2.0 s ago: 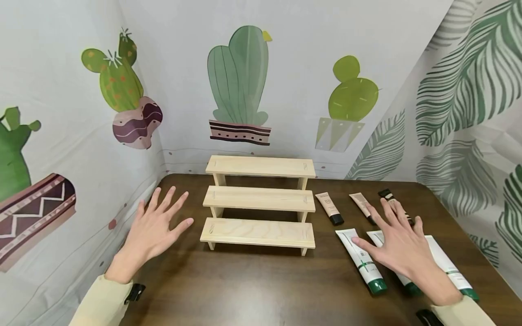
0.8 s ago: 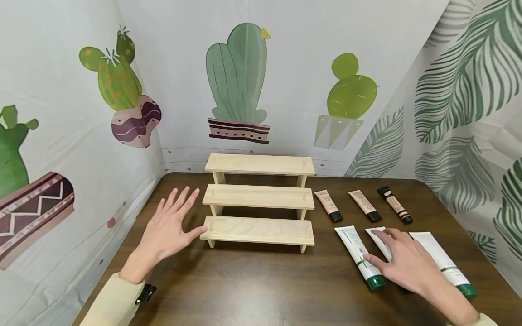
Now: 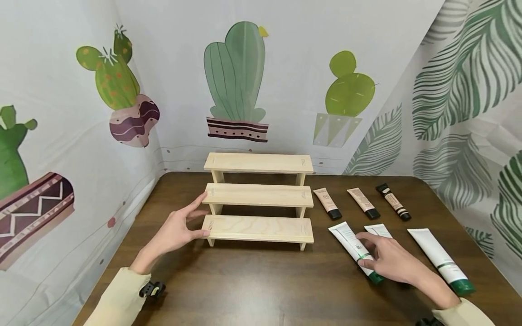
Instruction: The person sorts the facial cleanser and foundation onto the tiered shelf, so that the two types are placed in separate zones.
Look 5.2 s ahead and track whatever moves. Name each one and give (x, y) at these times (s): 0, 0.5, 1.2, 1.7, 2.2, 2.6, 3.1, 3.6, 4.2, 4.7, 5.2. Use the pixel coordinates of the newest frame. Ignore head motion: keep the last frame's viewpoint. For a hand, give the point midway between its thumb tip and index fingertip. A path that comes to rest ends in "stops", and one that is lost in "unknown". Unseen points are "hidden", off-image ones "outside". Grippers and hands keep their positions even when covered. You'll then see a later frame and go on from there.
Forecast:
white cleanser tube with green cap: (356, 252) (355, 250) (354, 250) (354, 251) (353, 251) (352, 252) (352, 253) (350, 247) (348, 214) (328, 183) (296, 158)
right hand: (357, 251) (356, 249) (356, 247) (354, 247) (355, 249) (355, 250) (358, 261) (356, 256) (352, 222) (330, 191) (296, 167)

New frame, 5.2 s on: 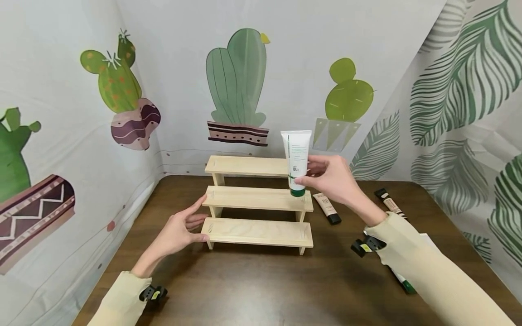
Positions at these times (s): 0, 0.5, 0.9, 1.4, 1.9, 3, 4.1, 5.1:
white cleanser tube with green cap: (297, 162) (265, 147) (246, 141) (230, 137) (225, 137) stops
right hand: (297, 170) (265, 154) (247, 150) (231, 144) (227, 144) (233, 147) (314, 185) (368, 223)

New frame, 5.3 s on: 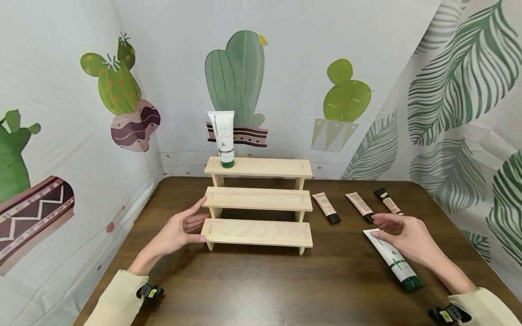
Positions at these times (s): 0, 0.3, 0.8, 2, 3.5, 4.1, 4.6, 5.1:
white cleanser tube with green cap: (393, 259) (393, 259) (393, 259) (385, 253) (374, 249) (375, 252) (372, 251) (364, 241)
right hand: (373, 228) (383, 235) (397, 251) (389, 252) (385, 249) (381, 252) (378, 253) (373, 244)

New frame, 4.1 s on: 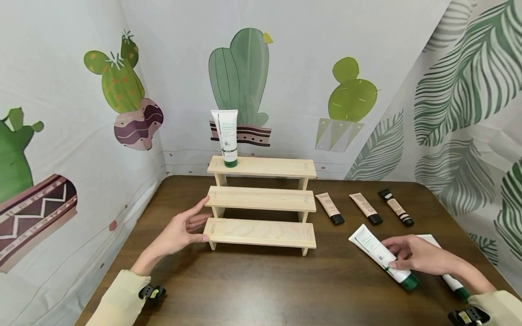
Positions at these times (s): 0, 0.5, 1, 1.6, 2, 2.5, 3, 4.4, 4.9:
white cleanser tube with green cap: (383, 256) (381, 257) (372, 246) (365, 233) (357, 215) (346, 196) (333, 177) (275, 138) (264, 138)
right hand: (386, 254) (383, 255) (378, 246) (370, 235) (361, 219) (349, 202) (336, 183) (276, 142) (266, 142)

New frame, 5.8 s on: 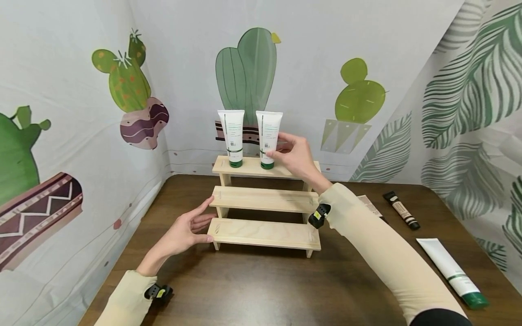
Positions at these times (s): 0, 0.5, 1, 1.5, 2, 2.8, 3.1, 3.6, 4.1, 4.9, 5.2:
right hand: (270, 143) (271, 143) (270, 144) (291, 149) (332, 174) (382, 209) (398, 220) (423, 238) (456, 259) (449, 263) (441, 260)

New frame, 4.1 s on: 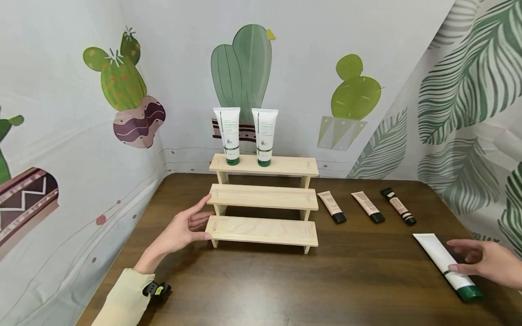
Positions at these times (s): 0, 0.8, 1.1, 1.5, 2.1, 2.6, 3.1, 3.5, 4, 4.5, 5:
white cleanser tube with green cap: (445, 265) (442, 263) (436, 262) (427, 258) (425, 258) (423, 258) (419, 257) (417, 256) (411, 254) (398, 241) (383, 228)
right hand: (451, 254) (444, 258) (437, 255) (431, 251) (434, 252) (432, 256) (428, 254) (425, 256) (418, 257) (404, 245) (388, 230)

